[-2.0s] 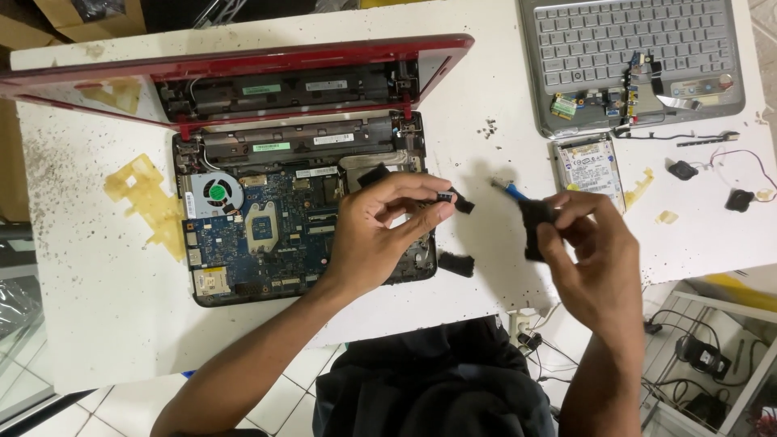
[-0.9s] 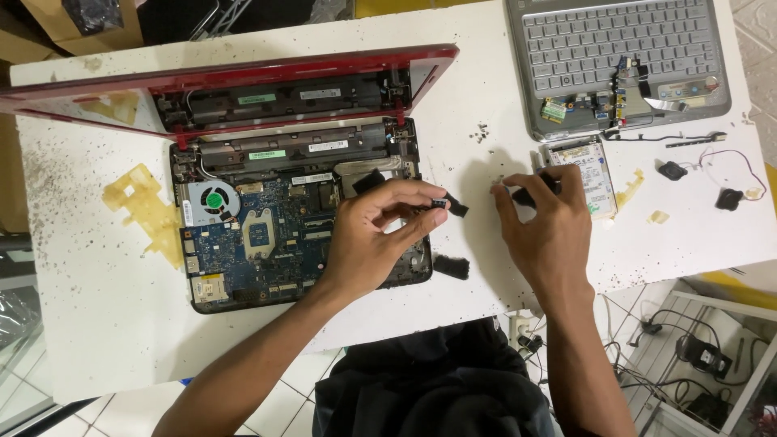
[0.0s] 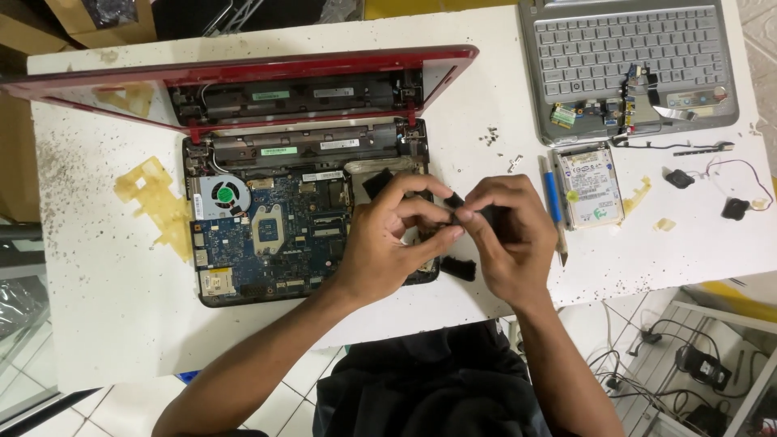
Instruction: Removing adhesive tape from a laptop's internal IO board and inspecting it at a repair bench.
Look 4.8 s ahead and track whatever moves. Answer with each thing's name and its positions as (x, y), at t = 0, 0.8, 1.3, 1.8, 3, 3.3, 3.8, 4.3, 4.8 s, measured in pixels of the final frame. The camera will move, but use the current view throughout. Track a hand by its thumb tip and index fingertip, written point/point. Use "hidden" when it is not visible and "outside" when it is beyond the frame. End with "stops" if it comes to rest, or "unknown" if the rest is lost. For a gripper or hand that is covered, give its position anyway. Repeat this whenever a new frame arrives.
small IO board with ribbon cable: (447, 218) (451, 223) (466, 254) (467, 248) (464, 239) (464, 240) (464, 235) (462, 255) (462, 262)
black cloth pad: (490, 216) (492, 221) (480, 283) (481, 287) (499, 256) (494, 255) (496, 258) (505, 271) (507, 268)
left hand: (461, 235)/(448, 197) (462, 241)/(439, 204) (469, 260)/(471, 272) (452, 254)/(453, 256) (462, 249)/(465, 247) (464, 254)/(465, 252) (457, 240)/(462, 243) (447, 267)/(432, 272) (447, 283)/(430, 286)
right hand: (461, 207)/(469, 204) (457, 217)/(468, 216) (483, 238)/(493, 241) (493, 263)/(490, 274) (479, 249)/(467, 256) (476, 247)/(460, 260) (470, 264)/(465, 260) (486, 263)/(488, 261) (477, 268)/(479, 265)

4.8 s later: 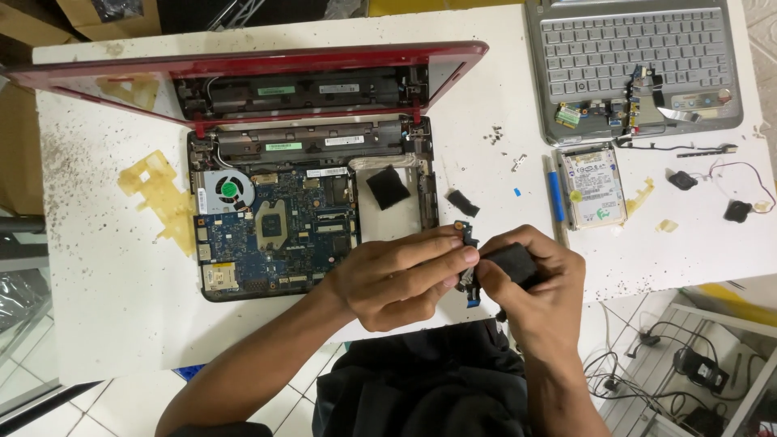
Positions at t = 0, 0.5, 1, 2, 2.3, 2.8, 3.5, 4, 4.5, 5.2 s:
small IO board with ribbon cable: (467, 260) (487, 243) (478, 226) (483, 229) (483, 227) (475, 223) stops
black cloth pad: (511, 266) (532, 266) (522, 258) (525, 259) (521, 255) (515, 258) (501, 241) (497, 244) stops
left hand: (452, 280)/(435, 283) (461, 261)/(462, 239) (469, 263)/(451, 247) (475, 279)/(441, 244) (472, 256)/(452, 256) (469, 252)/(444, 254) (460, 236)/(454, 220) (461, 237)/(449, 242) (463, 234)/(453, 250) (461, 235)/(447, 255)
right hand: (481, 266)/(484, 263) (502, 254)/(505, 245) (493, 249)/(508, 228) (496, 245)/(509, 237) (497, 246)/(509, 232) (486, 245)/(501, 235) (474, 228)/(481, 221) (480, 231)/(477, 231) (477, 222)/(477, 229) (469, 231)/(475, 235)

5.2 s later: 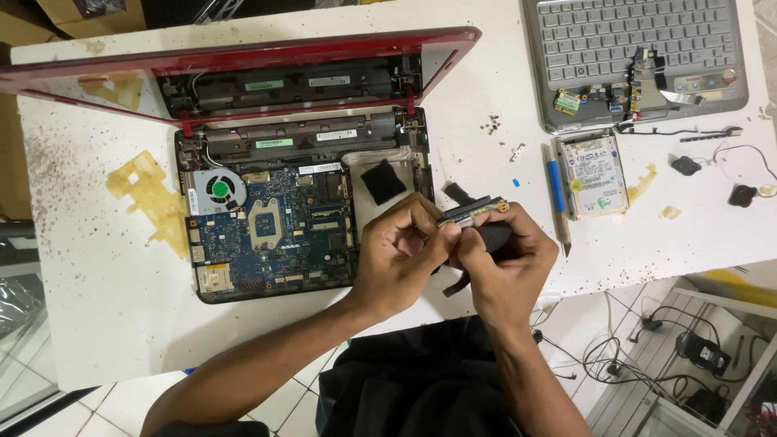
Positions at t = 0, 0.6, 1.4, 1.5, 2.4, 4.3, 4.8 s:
small IO board with ribbon cable: (474, 212) (470, 210) (480, 226) (481, 225) (486, 229) (477, 228) (478, 227)
black cloth pad: (490, 242) (481, 256) (501, 246) (503, 244) (505, 249) hidden hidden
left hand: (457, 231)/(443, 252) (451, 226)/(436, 250) (467, 247)/(442, 263) (468, 246)/(445, 259) (478, 252)/(456, 272) (466, 250)/(442, 266) (463, 245)/(441, 263)
right hand: (466, 226)/(472, 230) (501, 219)/(472, 240) (477, 253)/(473, 249) (477, 248)/(475, 248) (479, 243)/(473, 245) unknown

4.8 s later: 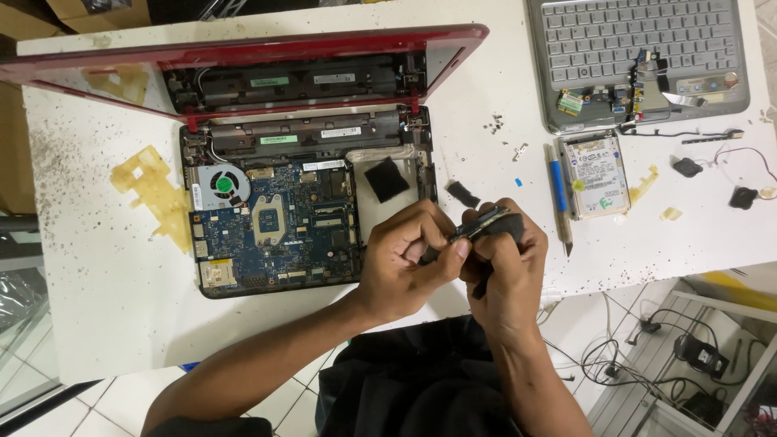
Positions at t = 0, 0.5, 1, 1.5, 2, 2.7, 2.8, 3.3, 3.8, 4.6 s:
black cloth pad: hidden (496, 237) (503, 233) (503, 239) (504, 243) (511, 255) (507, 257) (499, 251) (500, 254) (503, 259)
left hand: (465, 242)/(443, 259) (461, 237)/(438, 258) (475, 250)/(455, 262) (466, 242)/(447, 260) (467, 243)/(446, 264) (462, 235)/(439, 254) (465, 237)/(441, 254) (466, 248)/(443, 264) (467, 244)/(449, 259) (469, 240)/(458, 245)

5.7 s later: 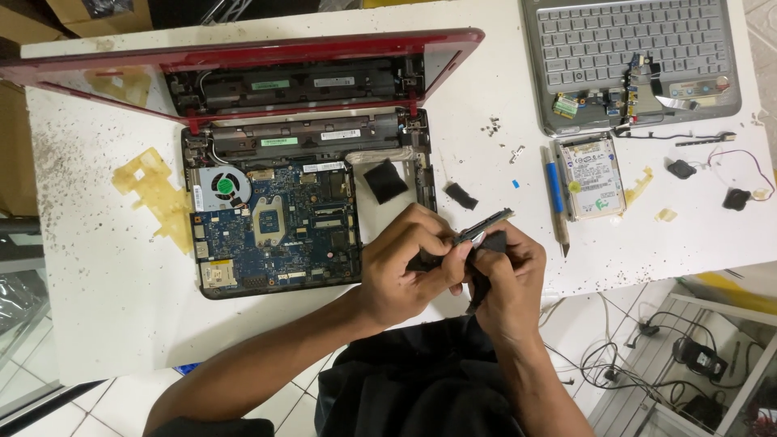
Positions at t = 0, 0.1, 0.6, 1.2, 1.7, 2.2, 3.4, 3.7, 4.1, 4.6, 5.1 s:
small IO board with ribbon cable: (483, 227) (479, 223) (485, 235) (479, 229) (484, 239) (485, 240) (473, 233) (479, 246) (479, 234) (500, 244) (474, 246)
black cloth pad: (487, 259) (485, 259) (486, 269) (489, 270) (486, 261) (492, 258) (479, 268) (487, 263) (488, 295) (521, 268) (531, 272)
left hand: (468, 240)/(445, 258) (463, 238)/(442, 257) (472, 252)/(451, 268) (464, 245)/(442, 264) (469, 254)/(450, 268) (470, 256)/(451, 269) (459, 254)/(440, 269) (462, 263)/(445, 277) (465, 247)/(449, 263) (476, 257)/(460, 259) (471, 269)/(473, 220)
right hand: (472, 256)/(460, 252) (476, 259)/(464, 255) (480, 264)/(466, 257) (488, 274)/(469, 261) (474, 260)/(464, 253) (476, 264)/(467, 258) (483, 282)/(461, 268) (475, 267)/(467, 263) (484, 266)/(464, 272) (488, 255)/(493, 264) (487, 255)/(490, 262)

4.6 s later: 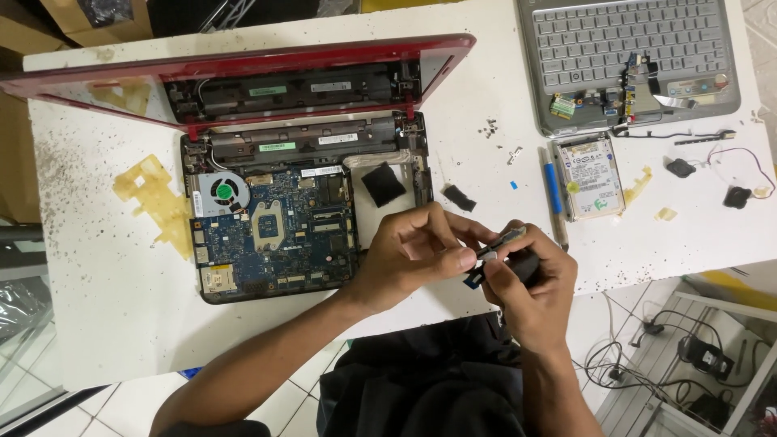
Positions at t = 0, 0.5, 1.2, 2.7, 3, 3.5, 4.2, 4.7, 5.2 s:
small IO board with ribbon cable: (498, 244) (472, 246) (465, 267) (463, 243) (464, 253) (448, 237) (443, 241) (459, 251) (457, 249)
black cloth pad: (520, 267) (529, 271) (551, 296) (483, 291) (511, 265) (521, 257) (504, 257) (501, 259) (492, 262)
left hand: (474, 257)/(458, 260) (469, 269)/(470, 220) (474, 285)/(472, 263) (461, 246)/(456, 248) (477, 262)/(453, 251) (463, 247)/(424, 231) (460, 253)/(412, 235) (468, 270)/(442, 230) (465, 254)/(456, 241)
right hand: (487, 255)/(492, 264) (486, 254)/(489, 262) (579, 302)/(528, 273) (462, 278)/(498, 299) (523, 259)/(510, 255) (533, 248)/(522, 249) (499, 247)/(493, 241) (513, 243)/(493, 239) (516, 260)/(487, 247)

